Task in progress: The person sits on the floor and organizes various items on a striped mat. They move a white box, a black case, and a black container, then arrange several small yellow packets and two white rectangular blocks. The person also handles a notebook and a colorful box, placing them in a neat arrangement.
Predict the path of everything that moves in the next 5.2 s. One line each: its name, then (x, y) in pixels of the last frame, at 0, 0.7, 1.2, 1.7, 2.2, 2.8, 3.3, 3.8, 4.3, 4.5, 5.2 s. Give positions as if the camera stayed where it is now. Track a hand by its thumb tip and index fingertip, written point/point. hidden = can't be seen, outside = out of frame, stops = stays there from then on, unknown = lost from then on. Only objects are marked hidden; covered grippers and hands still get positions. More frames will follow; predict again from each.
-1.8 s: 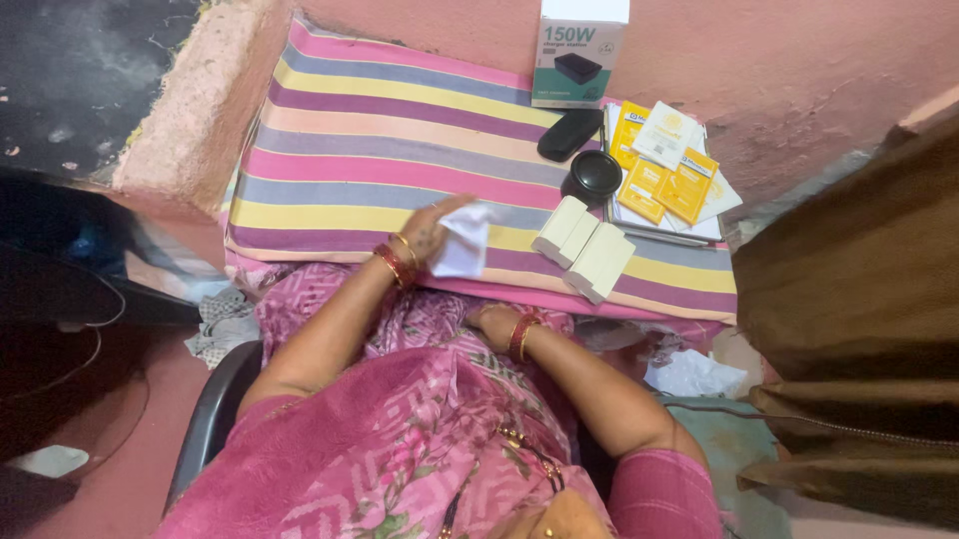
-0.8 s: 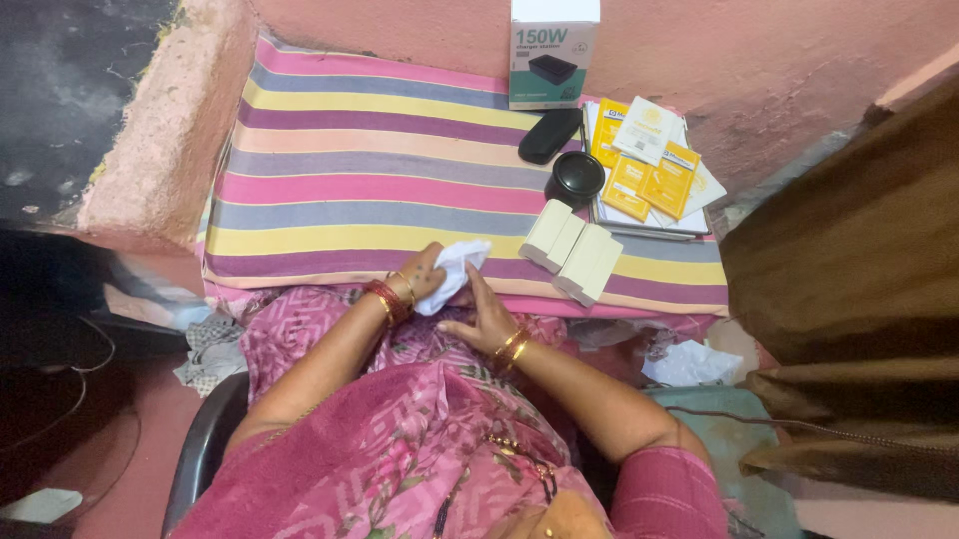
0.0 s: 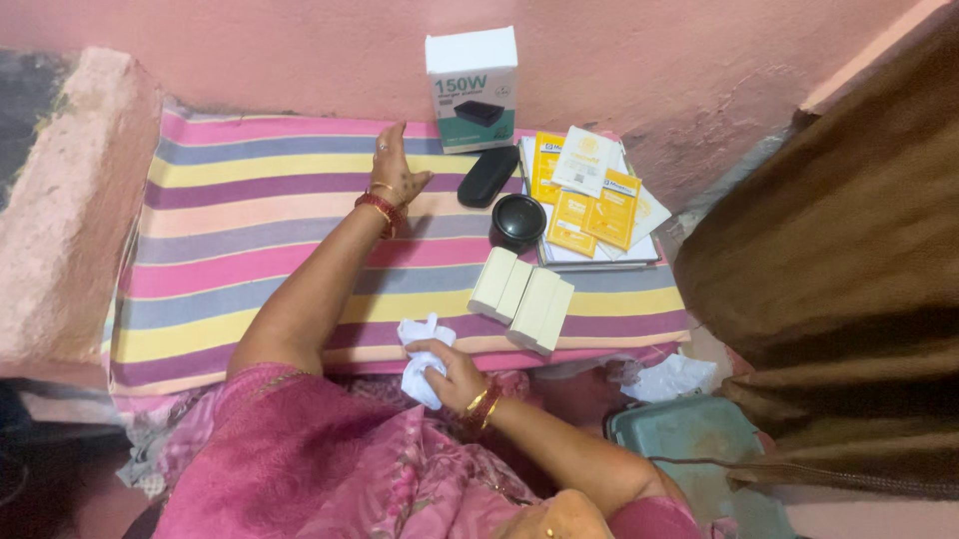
crumpled white wipe: (424, 356) (418, 340) (409, 350) (400, 371) (397, 380) (399, 383) (394, 390) (391, 388) (394, 378) (392, 380) (389, 386)
white and green charger box: (474, 90) (473, 87) (478, 98) (183, 103) (144, 122) (130, 109) (142, 116) stops
black glasses case: (489, 175) (489, 175) (489, 175) (489, 175) (489, 175) (489, 175) (489, 175) (479, 178) (414, 158) (308, 151) (243, 158)
left hand: (434, 174)/(403, 116) (446, 120)/(438, 61) (446, 128)/(436, 84) (203, 121)/(130, 87) (110, 167)/(99, 187) (206, 178)/(123, 175) (253, 198)/(157, 202) (469, 215)/(447, 164) (426, 193)/(404, 153) (338, 186)/(300, 150) (282, 189)/(231, 160)
right hand: (429, 370)/(412, 349) (431, 361)/(409, 354) (413, 392)/(399, 366) (410, 400)/(395, 386) (406, 409)/(392, 394) (413, 412)/(397, 399) (408, 420)/(391, 406) (407, 414)/(388, 407) (412, 401)/(393, 398) (406, 405)/(393, 406) (400, 403)/(388, 413)

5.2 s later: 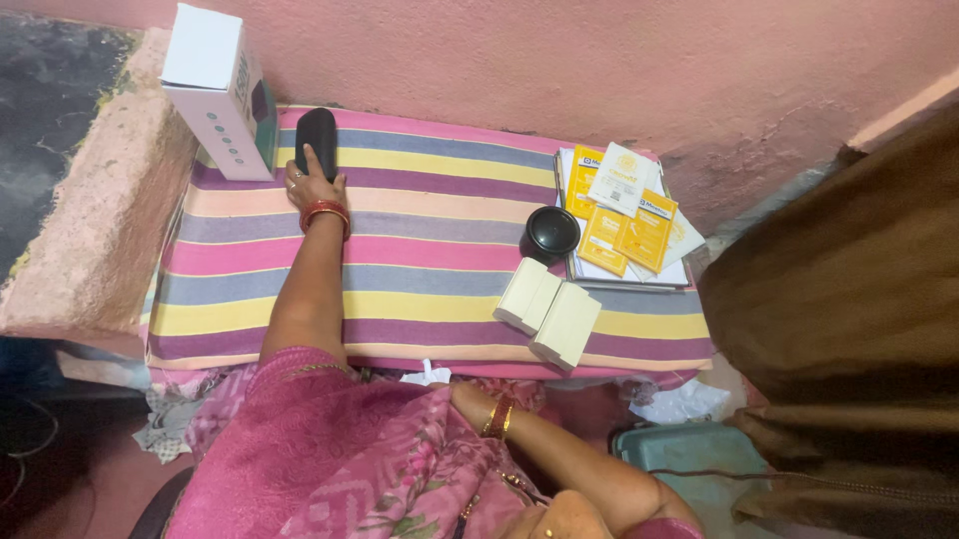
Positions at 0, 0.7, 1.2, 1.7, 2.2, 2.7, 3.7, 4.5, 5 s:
round black container: (550, 235) (556, 232) (483, 186) (368, 139) stops
cream rectangular block: (527, 295) (527, 295) (527, 295) (527, 295) (527, 295) (532, 301) (231, 232) stops
left hand: (344, 176)/(302, 144) (553, 245)/(539, 186) (498, 211)/(473, 158) (394, 159)/(348, 117) (465, 222)/(442, 162) (507, 331)/(548, 270) (270, 270)/(253, 207) (386, 284)/(372, 208) (582, 364)/(598, 299)
right hand: (435, 393)/(421, 402) (435, 405)/(421, 390) (437, 410)/(419, 389) (443, 389)/(427, 388) (438, 398)/(420, 389) (440, 410)/(428, 394) (441, 407)/(428, 391) (433, 408)/(420, 390) (434, 403)/(423, 377)

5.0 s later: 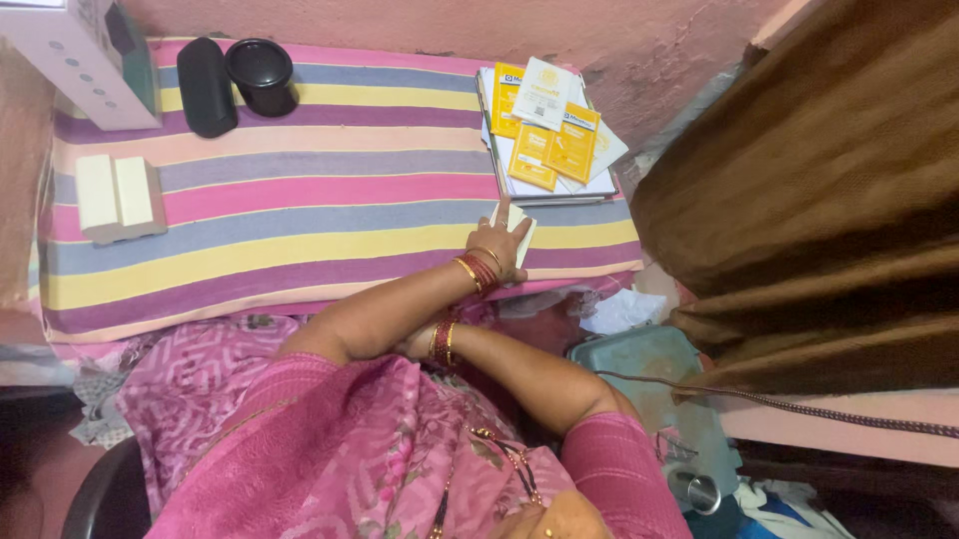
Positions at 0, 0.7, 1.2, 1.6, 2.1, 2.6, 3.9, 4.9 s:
crumpled white wipe: (374, 320) (377, 318) (377, 317) (379, 316) (399, 298) (370, 253) (385, 268) (387, 274)
cream rectangular block: (512, 237) (207, 177) (185, 171) (183, 167) (189, 184) stops
white packet with QR code: (541, 93) (541, 93) (541, 93) (541, 93) (541, 93) (541, 93) (323, 89) (319, 95)
yellow packet: (533, 157) (533, 157) (533, 157) (533, 157) (533, 157) (533, 157) (533, 157) (530, 134)
left hand: (522, 281)/(530, 216) (251, 200)/(212, 154) (237, 195)/(189, 148) (241, 189)/(193, 146) (404, 320)/(413, 253) (352, 257)/(374, 233) (380, 281)/(373, 262) (384, 283)/(378, 265)
right hand: (382, 341)/(367, 319) (383, 336)/(370, 320) (382, 337)/(371, 321) (385, 332)/(371, 318) (395, 295)/(388, 282) (432, 214)/(437, 194) (322, 171)/(333, 126) (492, 173)/(520, 158)

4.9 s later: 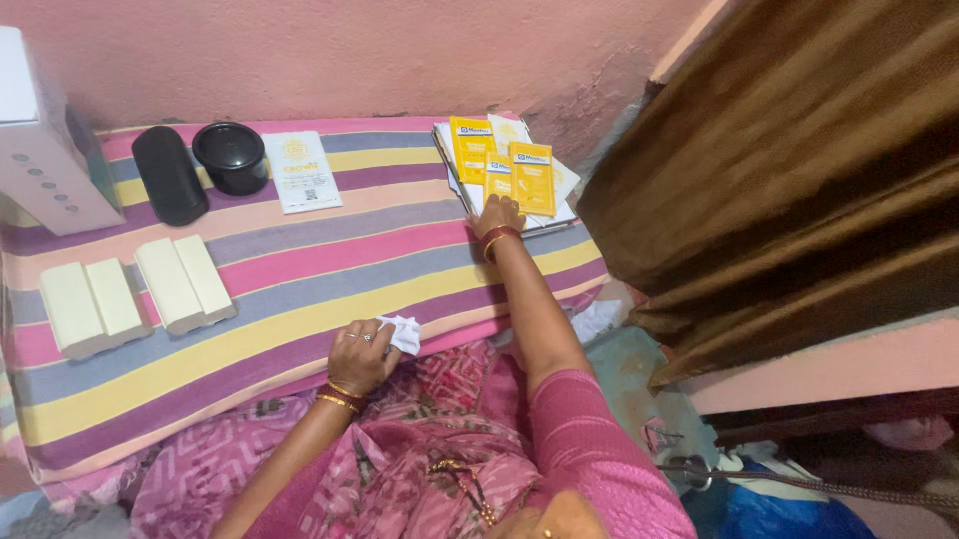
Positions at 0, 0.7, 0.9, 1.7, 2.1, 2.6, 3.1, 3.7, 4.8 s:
yellow packet: (499, 181) (375, 160) (319, 161) (300, 169) stops
yellow packet: (472, 147) (472, 147) (472, 147) (472, 147) (472, 147) (462, 146) (356, 159) (365, 170) hidden
yellow packet: (533, 178) (533, 178) (533, 178) (533, 178) (533, 178) (533, 178) (533, 178) (519, 193) (366, 166)
right hand: (468, 219)/(490, 202) (388, 197)/(388, 192) (325, 185)/(329, 184) (298, 202)/(284, 188) (323, 196)/(316, 178) (445, 173)/(446, 173) (352, 199)/(354, 201) (497, 213)/(498, 202) (365, 195)/(364, 195)

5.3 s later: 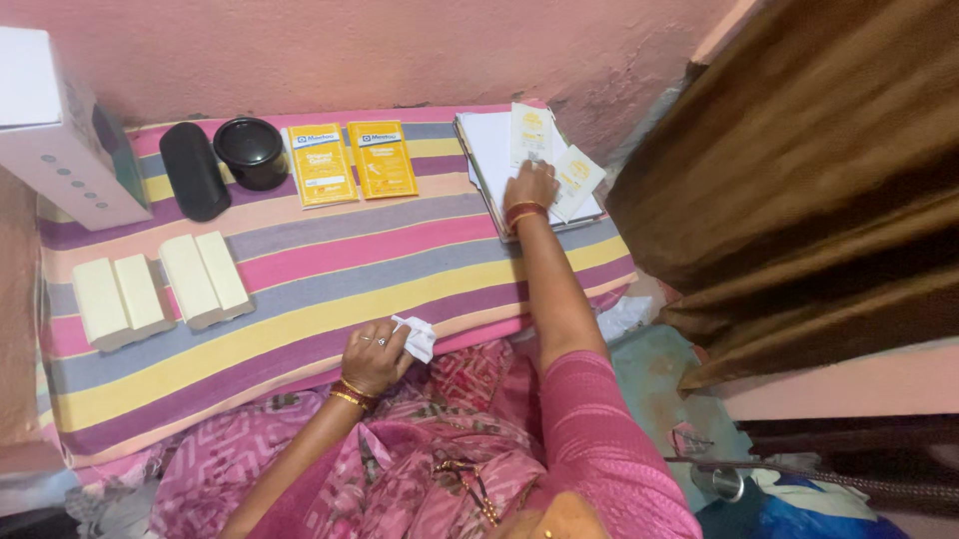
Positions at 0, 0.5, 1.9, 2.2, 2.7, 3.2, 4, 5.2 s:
white packet with QR code: (574, 181) (568, 157) (430, 148) (430, 148) hidden hidden hidden hidden
white packet with QR code: (530, 135) (530, 135) (533, 127) (456, 121) (434, 142) (430, 143) (429, 167) (429, 167)
white-faced notebook: (523, 171) (523, 171) (523, 171) (523, 171) (523, 171) (523, 171) (525, 168) (532, 219)
right hand: (508, 179)/(521, 170) (541, 180)/(544, 179) (519, 164)/(519, 159) (468, 159)/(465, 155) (436, 178)/(436, 175) (442, 185)/(439, 178) (507, 212)/(514, 212) (558, 251)/(560, 254)

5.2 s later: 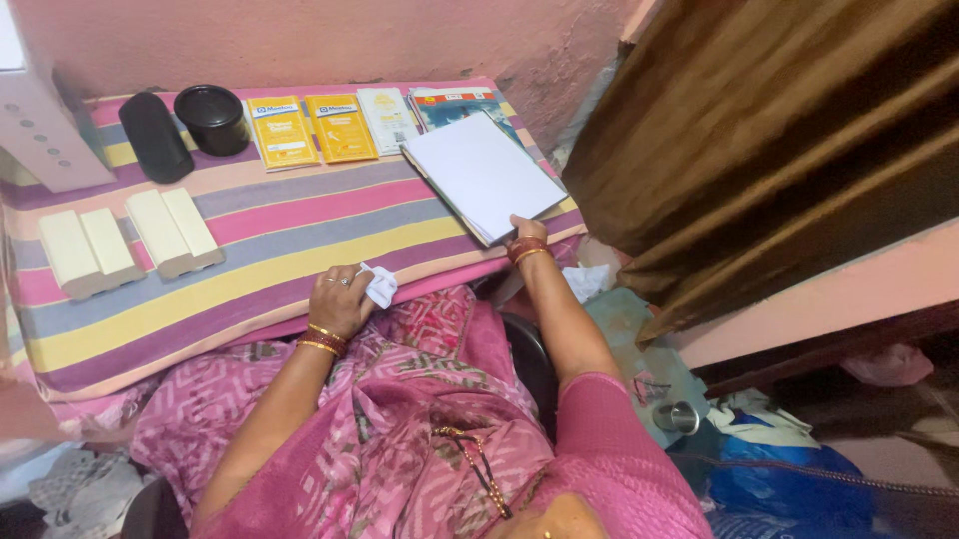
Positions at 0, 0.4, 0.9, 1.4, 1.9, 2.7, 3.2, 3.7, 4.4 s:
crumpled white wipe: (379, 284) (368, 293) (371, 342) (368, 342) (371, 333) (368, 346) (361, 351) (362, 351) (360, 358)
white-faced notebook: (484, 177) (479, 156) (359, 229) (369, 226) (387, 243) (370, 243) (374, 243) (365, 230) (359, 234)
left hand: (375, 295)/(370, 276) (371, 305)/(366, 291) (366, 340)/(373, 340) (364, 341)/(374, 340) (381, 340)/(377, 340) (367, 352)/(373, 335) (366, 355)/(372, 342) (364, 359)/(374, 353) (361, 364)/(366, 361)
right hand: (511, 209)/(514, 213) (537, 187)/(535, 183) (430, 217)/(431, 219) (441, 224)/(440, 224) (443, 274)/(442, 280) (417, 290)/(422, 272) (408, 294)/(369, 271) (388, 283)/(353, 257) (450, 189)/(461, 182)

